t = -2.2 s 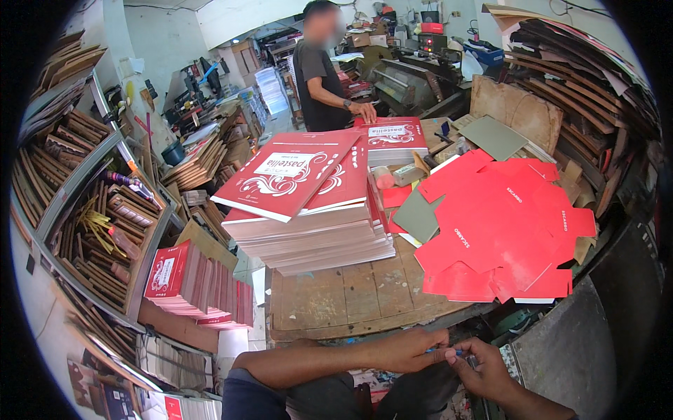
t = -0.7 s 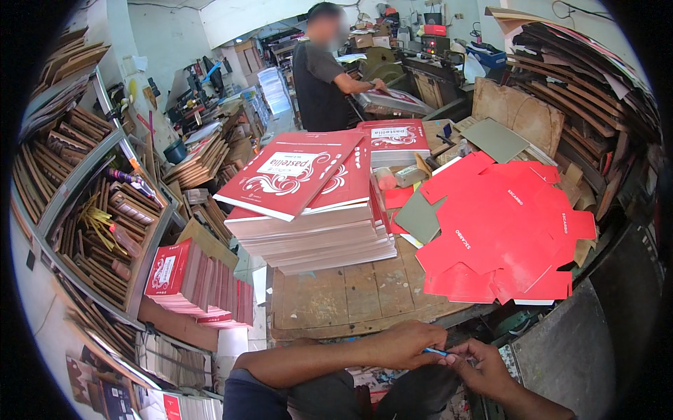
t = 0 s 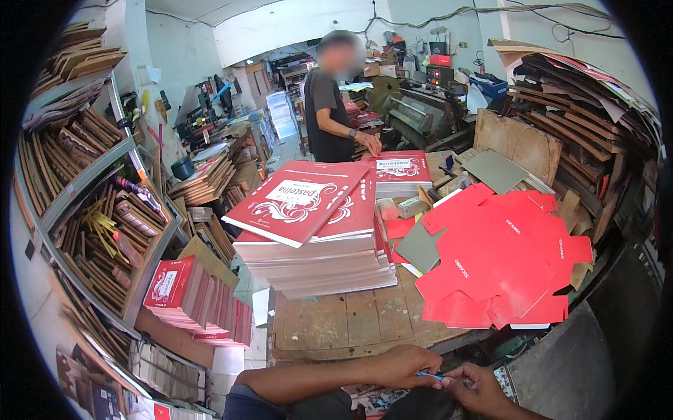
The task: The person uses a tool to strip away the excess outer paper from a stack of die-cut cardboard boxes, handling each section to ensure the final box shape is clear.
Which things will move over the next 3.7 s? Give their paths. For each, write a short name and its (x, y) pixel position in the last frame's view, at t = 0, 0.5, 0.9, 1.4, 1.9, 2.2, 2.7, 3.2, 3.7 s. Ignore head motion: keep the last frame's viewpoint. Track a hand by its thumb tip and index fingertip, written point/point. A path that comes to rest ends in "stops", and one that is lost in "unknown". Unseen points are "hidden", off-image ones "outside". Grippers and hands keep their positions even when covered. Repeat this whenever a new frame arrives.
small blue craft knife: (431, 376) (430, 376) (428, 378) (428, 383) (427, 385) (410, 380) (427, 381) (429, 380) hidden
left hand: (436, 385)/(425, 374) (437, 385)/(423, 373) (436, 387)/(426, 379) (433, 392)/(428, 385) (428, 395)/(419, 384) (416, 326)/(402, 295) (429, 391)/(427, 384) (433, 389)/(429, 382) outside/(463, 400)
right hand: (450, 381)/(446, 383) (445, 383)/(447, 381) (443, 386)/(446, 383) (440, 392)/(440, 394) stops

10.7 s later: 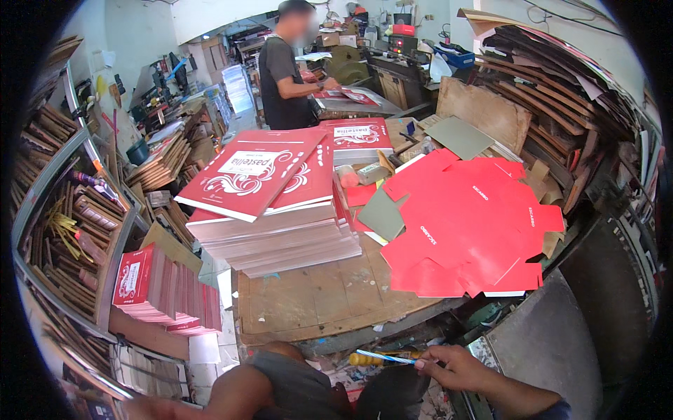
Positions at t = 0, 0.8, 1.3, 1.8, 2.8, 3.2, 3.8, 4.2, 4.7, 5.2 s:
small blue craft knife: (388, 357) (429, 353) (421, 353) (420, 350) (384, 360) (378, 349) (371, 335) (261, 308) (265, 351) (292, 392)
right hand: (417, 368)/(420, 368) (423, 364)/(424, 363) (425, 365)/(424, 366) (422, 365)/(420, 363) (417, 354)/(416, 350) (381, 360)/(383, 349) (411, 313)/(413, 299) (410, 354)/(411, 345) (393, 368)/(393, 358) (395, 365)/(392, 357)

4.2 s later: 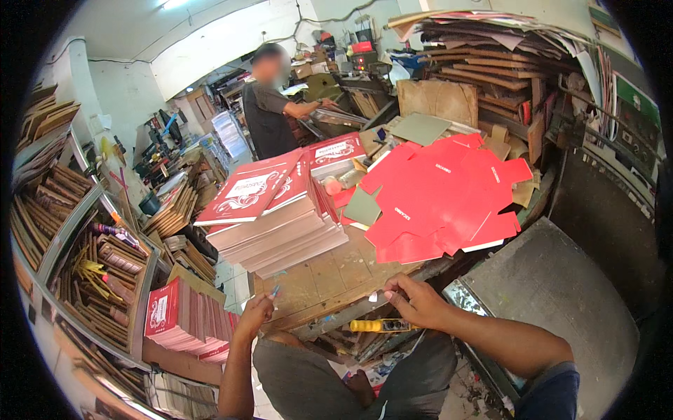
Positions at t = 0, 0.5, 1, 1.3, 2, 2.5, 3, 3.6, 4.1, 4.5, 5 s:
small blue craft knife: (273, 293) (277, 321) (295, 341) (281, 342) (300, 301) (354, 256) (357, 242) (356, 245) (374, 242) stops
left hand: (274, 297)/(279, 299) (272, 314)/(288, 333) (294, 336)/(305, 356) (271, 333)/(283, 357) (299, 297)/(304, 315) (357, 260)/(356, 260) (362, 246)/(362, 248) (364, 252)/(361, 247) (384, 264)/(374, 242) (386, 262)/(376, 243) (381, 258)/(377, 242)
right hand: (389, 297)/(391, 291) (379, 313)/(378, 305) (385, 316)/(381, 309) (389, 310)/(384, 302) (408, 312)/(407, 309) (406, 324)/(408, 319) (405, 326)/(402, 321) (396, 243)/(393, 233) (396, 250)/(391, 236) (396, 252)/(392, 239) (392, 254)/(386, 240)

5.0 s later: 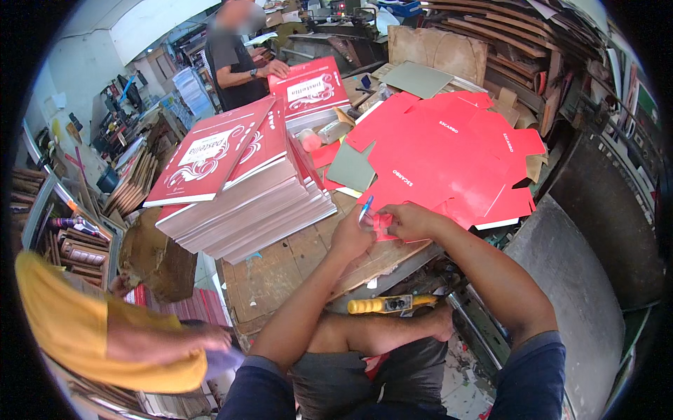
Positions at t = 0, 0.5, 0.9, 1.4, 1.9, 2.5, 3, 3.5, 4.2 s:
small blue craft knife: (365, 209) (367, 213) (368, 213) (367, 214) (368, 214) (365, 213) (367, 215) (367, 216) (379, 215)
right hand: (392, 231)/(382, 214) (396, 230)/(382, 216) (396, 230)/(384, 220) (398, 232)/(386, 224) (397, 233)/(385, 222) (397, 233)/(383, 216) (393, 236)/(380, 224) (389, 232)/(383, 217) (379, 217)/(387, 215)

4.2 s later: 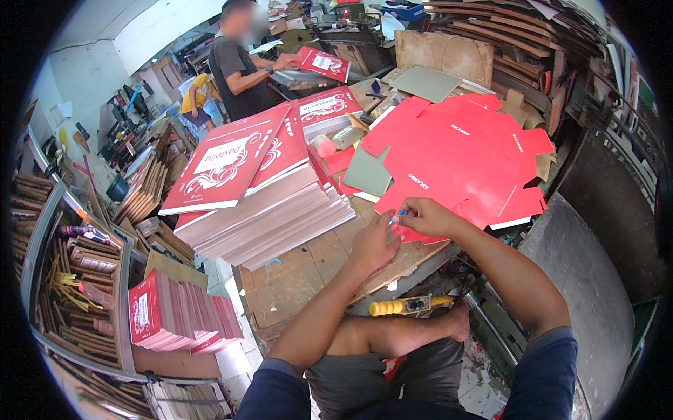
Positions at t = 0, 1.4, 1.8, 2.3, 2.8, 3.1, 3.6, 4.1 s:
small blue craft knife: (396, 218) (395, 221) (393, 221) (396, 219) (398, 221) (398, 226) (365, 214) (355, 229)
left hand: (398, 239)/(391, 211) (398, 236)/(393, 213) (396, 235)/(392, 213) (400, 240)/(395, 212) (401, 242)/(395, 213) (402, 244)/(399, 220) (373, 220)/(365, 221) (357, 234)/(352, 228)
right hand: (397, 220)/(404, 219) (404, 232)/(405, 224) (402, 233)/(404, 224) (395, 228)/(401, 226) (400, 231)/(404, 222) (407, 236)/(410, 222) (412, 240)/(411, 231) (406, 246)/(405, 238)

